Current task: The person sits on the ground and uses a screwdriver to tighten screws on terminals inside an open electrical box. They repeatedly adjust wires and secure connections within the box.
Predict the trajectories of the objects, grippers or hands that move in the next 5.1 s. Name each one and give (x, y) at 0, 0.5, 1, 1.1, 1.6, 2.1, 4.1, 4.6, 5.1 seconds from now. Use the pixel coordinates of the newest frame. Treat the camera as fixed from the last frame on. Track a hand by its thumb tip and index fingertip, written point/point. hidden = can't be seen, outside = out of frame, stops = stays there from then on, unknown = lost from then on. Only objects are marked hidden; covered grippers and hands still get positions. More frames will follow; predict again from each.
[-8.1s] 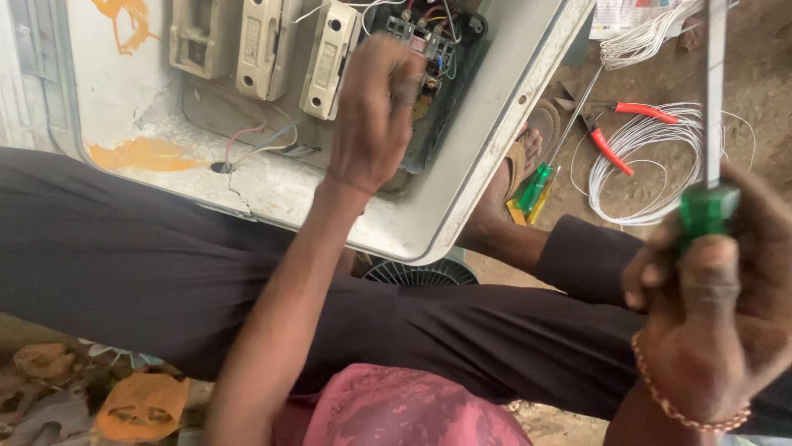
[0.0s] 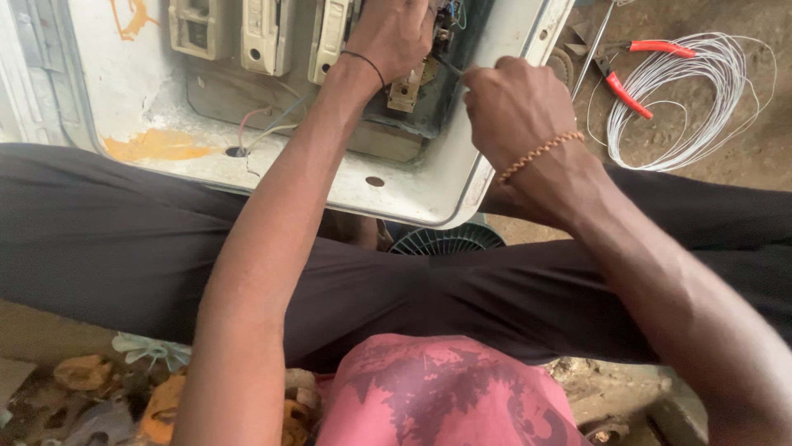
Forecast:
green-handled screwdriver: (458, 72) (457, 72) (491, 84) (487, 80) (469, 87) (485, 60) hidden hidden hidden
right hand: (472, 95)/(478, 92) (473, 94)/(484, 91) (499, 99)/(497, 86) (499, 93)/(497, 82) (482, 91)/(481, 80) (489, 69)/(490, 54) unknown

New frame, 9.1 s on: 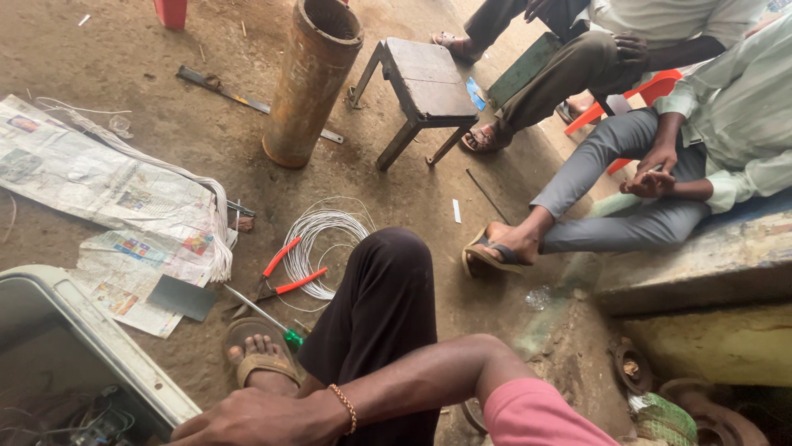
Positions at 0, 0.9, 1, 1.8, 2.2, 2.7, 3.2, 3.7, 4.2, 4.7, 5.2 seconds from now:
green-handled screwdriver: hidden outside outside (209, 395) (213, 419) (185, 433) (178, 434) (178, 436) outside outside outside
right hand: outside outside/(156, 437) outside/(152, 439) (233, 393)/(208, 383) (226, 427)/(196, 420) (194, 442)/(175, 434) (180, 440)/(162, 435) (177, 445)/(163, 437) outside outside outside

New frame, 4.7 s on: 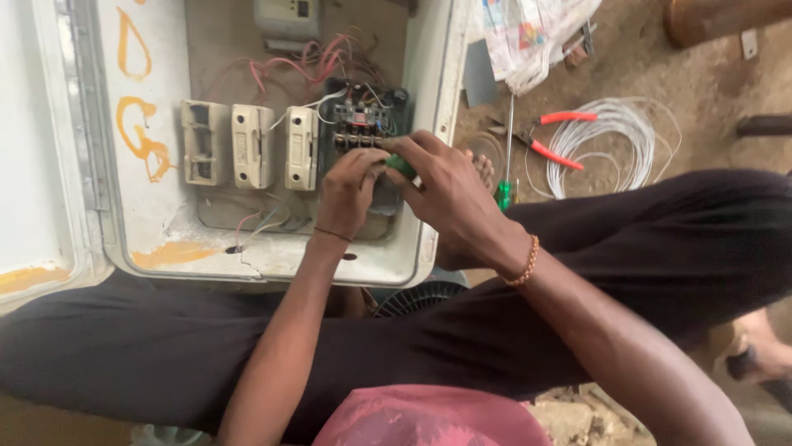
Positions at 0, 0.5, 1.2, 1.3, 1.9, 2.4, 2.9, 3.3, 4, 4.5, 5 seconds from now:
green-handled screwdriver: (395, 164) (398, 158) (389, 176) (389, 179) (397, 184) (401, 181) hidden hidden hidden hidden hidden
left hand: (375, 170)/(383, 153) (371, 168)/(376, 152) (365, 178)/(364, 164) (365, 180)/(366, 163) (373, 183)/(372, 166) (375, 180)/(373, 165) (377, 181)/(379, 167) stops
right hand: (392, 179)/(388, 148) (398, 170)/(397, 138) (392, 189)/(398, 168) (394, 193)/(397, 169) (409, 197)/(409, 173) (417, 193)/(411, 170) (419, 195)/(417, 174) stops

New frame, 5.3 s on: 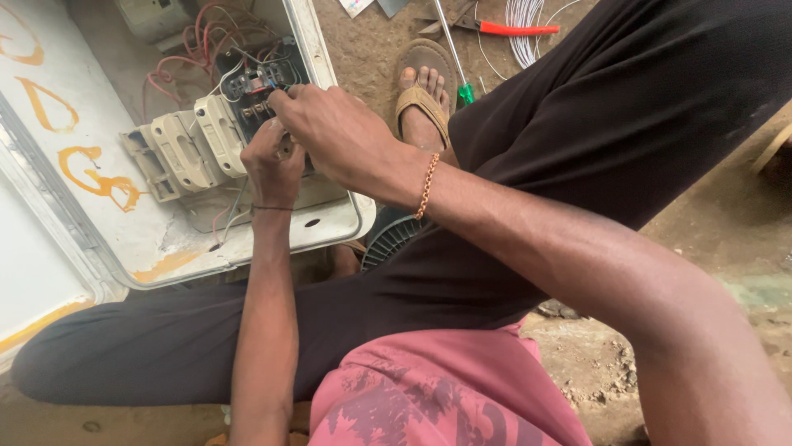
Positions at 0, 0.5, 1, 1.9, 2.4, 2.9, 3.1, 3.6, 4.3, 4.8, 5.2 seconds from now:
green-handled screwdriver: hidden hidden hidden hidden hidden hidden hidden hidden (303, 128) (285, 131) (309, 120)
left hand: (302, 136)/(293, 118) (303, 140)/(295, 129) (304, 138)/(294, 135) (305, 138)/(295, 131) (301, 135)/(292, 120) (296, 128)/(289, 115) (297, 131)/(289, 119) (293, 125)/(293, 113) (300, 131)/(309, 115) (272, 135)/(290, 128) (303, 101)/(309, 86)
right hand: (317, 133)/(294, 108) (320, 146)/(291, 118) (325, 146)/(296, 123) (326, 147)/(293, 119) (314, 139)/(286, 116) (307, 136)/(282, 115) (305, 141)/(273, 118) (303, 137)/(272, 113) (341, 140)/(305, 122) (302, 121)/(309, 113) (283, 120)/(295, 91)

